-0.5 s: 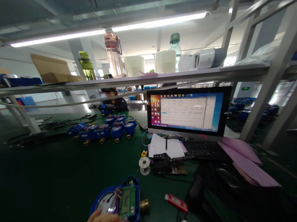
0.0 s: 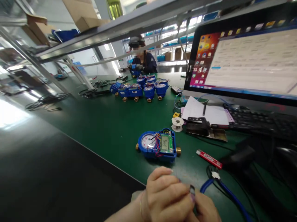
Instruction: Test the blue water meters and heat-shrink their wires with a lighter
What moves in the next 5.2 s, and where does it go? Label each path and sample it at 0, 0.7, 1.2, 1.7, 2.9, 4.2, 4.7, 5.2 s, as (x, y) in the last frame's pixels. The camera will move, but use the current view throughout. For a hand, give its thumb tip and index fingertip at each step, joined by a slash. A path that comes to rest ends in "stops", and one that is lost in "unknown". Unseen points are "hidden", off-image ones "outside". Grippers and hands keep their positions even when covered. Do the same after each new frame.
blue water meter: (158, 145) (156, 144) (154, 145) (156, 144) (156, 144) (157, 151) (159, 149) (160, 149)
red lighter: (209, 159) (209, 159) (209, 159) (209, 159) (211, 140) (157, 175) stops
left hand: (187, 203)/(193, 203) (152, 140)/(153, 142) (149, 142)/(149, 146) (152, 138)/(150, 143) (158, 148)/(143, 135) (156, 162)/(147, 144) (155, 158)/(146, 143) (153, 156)/(147, 143)

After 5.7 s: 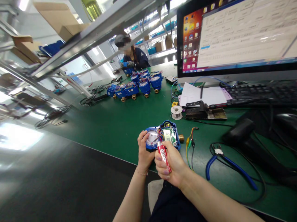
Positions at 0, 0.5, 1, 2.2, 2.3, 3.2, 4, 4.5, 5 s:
red lighter: (164, 157) (164, 155) (163, 152) (162, 151) (162, 151) (165, 151) (162, 154) (164, 151) (164, 151)
right hand: (161, 144)/(160, 157) (162, 143)/(162, 155) (161, 140)/(161, 150) (161, 138)/(161, 153) (160, 139)/(160, 152) (164, 138)/(161, 151) (160, 141)/(162, 156) (161, 140)/(163, 152) (162, 140)/(163, 151)

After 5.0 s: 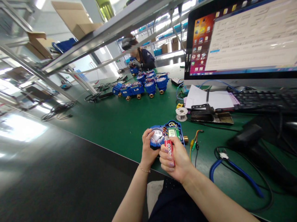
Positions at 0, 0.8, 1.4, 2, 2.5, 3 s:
red lighter: (169, 150) (167, 153) (189, 132) (173, 123) (171, 124) (171, 126)
left hand: (161, 144)/(154, 133) (161, 143)/(154, 133) (159, 146)/(155, 131) (160, 133)/(158, 131) (159, 132)/(158, 133) (154, 135)/(151, 123)
right hand: (167, 140)/(169, 150) (164, 142)/(167, 155) (177, 122)/(177, 137) (167, 128)/(165, 129) (165, 128)/(164, 130) (167, 128)/(167, 131)

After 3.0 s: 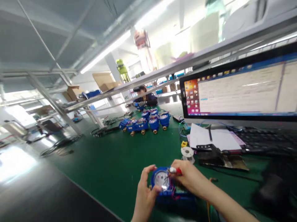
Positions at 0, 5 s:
blue water meter: (172, 187) (143, 130)
left hand: (160, 185)/(155, 166) (148, 156)/(145, 151)
right hand: (173, 173)/(174, 179) (233, 193)/(224, 195)

